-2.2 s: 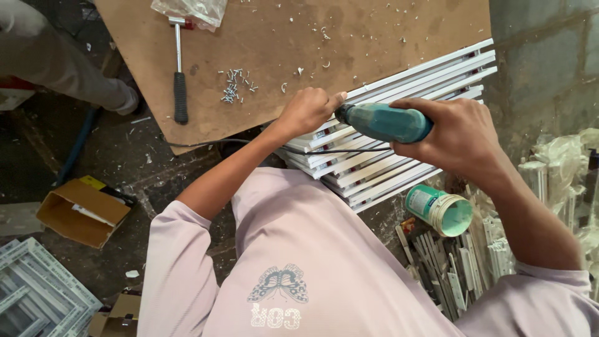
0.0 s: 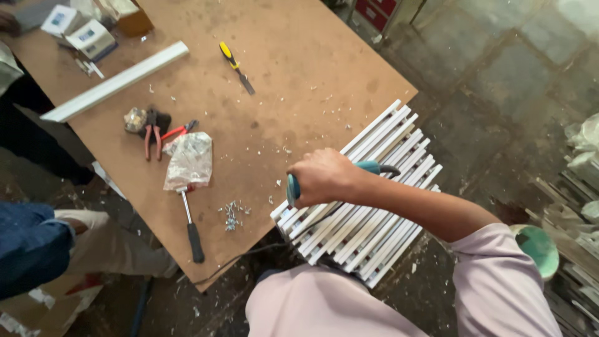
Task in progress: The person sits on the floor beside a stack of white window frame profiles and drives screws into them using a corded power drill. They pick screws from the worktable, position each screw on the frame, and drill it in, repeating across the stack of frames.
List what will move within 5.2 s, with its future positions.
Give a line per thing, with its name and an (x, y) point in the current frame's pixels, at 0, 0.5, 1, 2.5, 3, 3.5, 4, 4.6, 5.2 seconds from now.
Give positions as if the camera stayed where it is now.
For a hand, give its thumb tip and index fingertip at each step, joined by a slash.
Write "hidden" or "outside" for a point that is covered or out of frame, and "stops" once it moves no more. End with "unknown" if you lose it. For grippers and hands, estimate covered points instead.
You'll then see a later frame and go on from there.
teal corded power drill: (314, 183) (314, 184) (306, 182) (302, 186) (301, 184) (300, 185) (337, 203) (339, 209) (347, 208)
right hand: (300, 202)/(302, 182) (299, 208)/(303, 190) (300, 201)/(300, 182) (304, 198)/(306, 181) (302, 198)/(313, 180) (306, 199)/(306, 179) (352, 216)/(339, 190) (354, 224)/(344, 197) (362, 224)/(353, 198)

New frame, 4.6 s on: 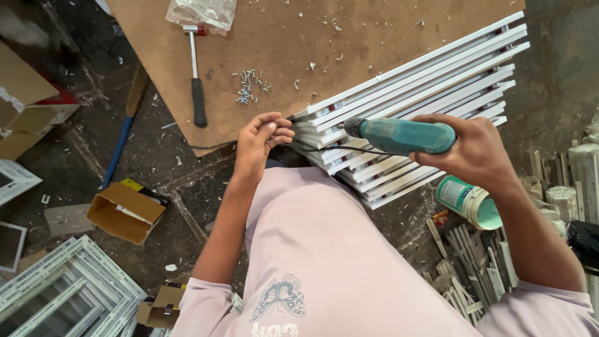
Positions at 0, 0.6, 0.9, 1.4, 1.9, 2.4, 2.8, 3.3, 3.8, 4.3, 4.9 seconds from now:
teal corded power drill: (402, 135) (413, 138) (414, 137) (412, 138) (419, 140) (417, 156) (417, 157) (415, 153) (416, 146) (403, 142) (390, 139)
left hand: (271, 123)/(279, 117) (289, 126)/(296, 128) (290, 128)/(294, 130) (292, 130)/(295, 132) (295, 125)/(299, 133) (320, 115)/(325, 125) (326, 112)/(330, 122) (320, 110)/(323, 118) (334, 118)/(328, 118) (332, 124)/(333, 127) (338, 122)/(330, 135)
right hand: (414, 159)/(414, 123) (424, 163)/(426, 128) (424, 161)/(428, 127) (421, 162)/(424, 127) (428, 164)/(433, 128) (427, 185)/(434, 141) (425, 184)/(433, 142) (424, 180)/(431, 141) (424, 175)/(430, 131) (414, 164)/(412, 126) (402, 158)/(396, 124)

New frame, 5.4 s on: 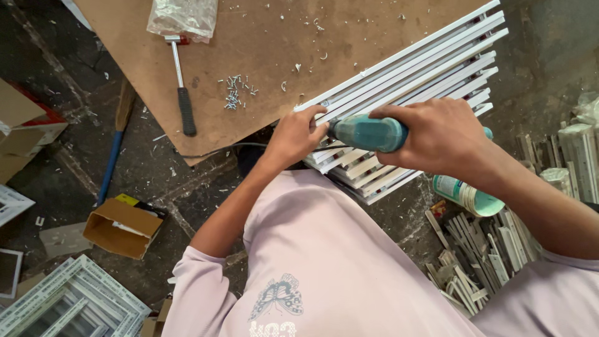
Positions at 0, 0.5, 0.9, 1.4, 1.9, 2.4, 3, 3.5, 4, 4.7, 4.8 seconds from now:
teal corded power drill: (370, 133) (358, 127) (356, 127) (348, 126) (415, 133) (416, 150) (416, 156) (412, 160) (392, 132) (375, 120) (377, 116)
handful of small silver screws: hidden hidden hidden hidden hidden (298, 119) (315, 125) hidden hidden hidden hidden
left hand: (327, 125)/(325, 110) (340, 147)/(356, 111) (343, 146)/(358, 106) (325, 139)/(334, 110) (282, 113)/(291, 105) (295, 105)/(306, 98) (321, 113)/(327, 114) (326, 127)/(326, 131) (329, 123)/(333, 122) (343, 131)/(368, 101) (348, 131)/(373, 96)
right hand: (380, 154)/(374, 118) (362, 152)/(358, 119) (361, 149)/(350, 114) (362, 143)/(346, 113) (424, 159)/(433, 114) (418, 175)/(436, 141) (422, 183)/(434, 147) (423, 187)/(432, 148) (400, 150)/(402, 118) (380, 142)/(379, 104) (379, 137)/(380, 99)

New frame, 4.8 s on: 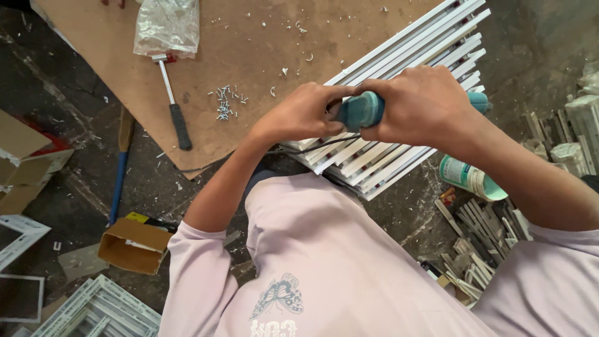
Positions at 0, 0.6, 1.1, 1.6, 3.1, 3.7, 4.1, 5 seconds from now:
teal corded power drill: (362, 110) (358, 113) (358, 112) (353, 114) (404, 174) (379, 159) (389, 167) (377, 182)
left hand: (336, 128)/(357, 91) (348, 134)/(357, 95) (345, 133)/(353, 94) (344, 134)/(349, 98) (283, 161)/(288, 158) (285, 164)/(290, 159) (278, 162)/(280, 160) (295, 160)/(301, 157)
right hand: (367, 131)/(363, 93) (365, 131)/(357, 99) (363, 131)/(357, 100) (360, 130)/(349, 101) (414, 198)/(417, 159) (386, 178)/(393, 148) (397, 187)/(402, 155) (387, 206)/(391, 173)

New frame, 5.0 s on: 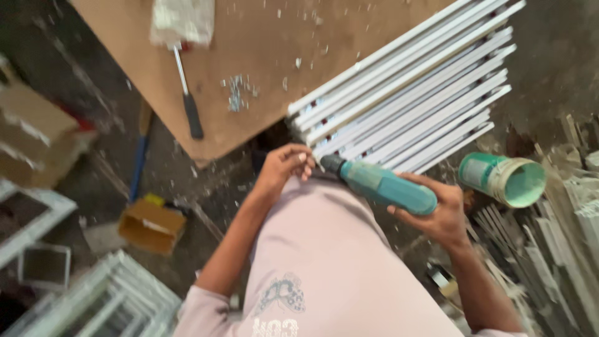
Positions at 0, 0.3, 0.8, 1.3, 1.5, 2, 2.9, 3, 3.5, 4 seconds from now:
teal corded power drill: (384, 184) (379, 182) (378, 181) (381, 178) (381, 177) (386, 172) (372, 162) (371, 161) (360, 156) (358, 155)
handful of small silver screws: hidden hidden (301, 162) (319, 155) (319, 158) (329, 171) (333, 173) (332, 173) hidden hidden
left hand: (303, 156)/(309, 153) (304, 149)/(312, 150) (306, 145)/(311, 149) (322, 137)/(325, 140) (322, 138)/(325, 144) (328, 155)/(335, 148) (330, 157)/(340, 149) (329, 158)/(339, 152) (337, 179)/(324, 148) (364, 177)/(349, 137)
right hand: (392, 210)/(399, 176) (388, 205)/(396, 172) (385, 205)/(395, 172) (389, 201)/(399, 166) (392, 199)/(399, 166) (398, 195)/(401, 163) (391, 183)/(383, 149) (389, 183)/(381, 149) (374, 180)/(366, 140) (371, 179)/(360, 138)

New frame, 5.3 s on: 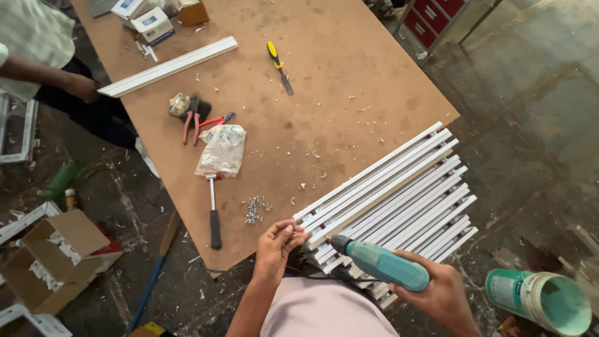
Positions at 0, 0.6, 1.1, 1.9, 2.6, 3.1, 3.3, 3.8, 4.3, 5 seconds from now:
teal corded power drill: (382, 263) (393, 269) (392, 267) (391, 279) (380, 274) (373, 264) (369, 261) (361, 250) (355, 246) (357, 245)
left hand: (289, 227)/(294, 223) (316, 228)/(320, 224) (318, 234)/(325, 231) (322, 249)/(326, 252) (339, 262)/(349, 257) (345, 256)/(350, 258) (345, 255)/(350, 257) (333, 270)/(344, 265) (301, 264)/(310, 258) (258, 234)/(262, 234)
right hand: (390, 285)/(395, 250) (400, 294)/(407, 259) (401, 294)/(405, 260) (404, 303)/(403, 266) (394, 295)/(388, 262) (389, 285)/(379, 252) (385, 283)/(376, 250) (373, 268)/(365, 237) (367, 262)/(360, 234) (371, 261)/(358, 233)

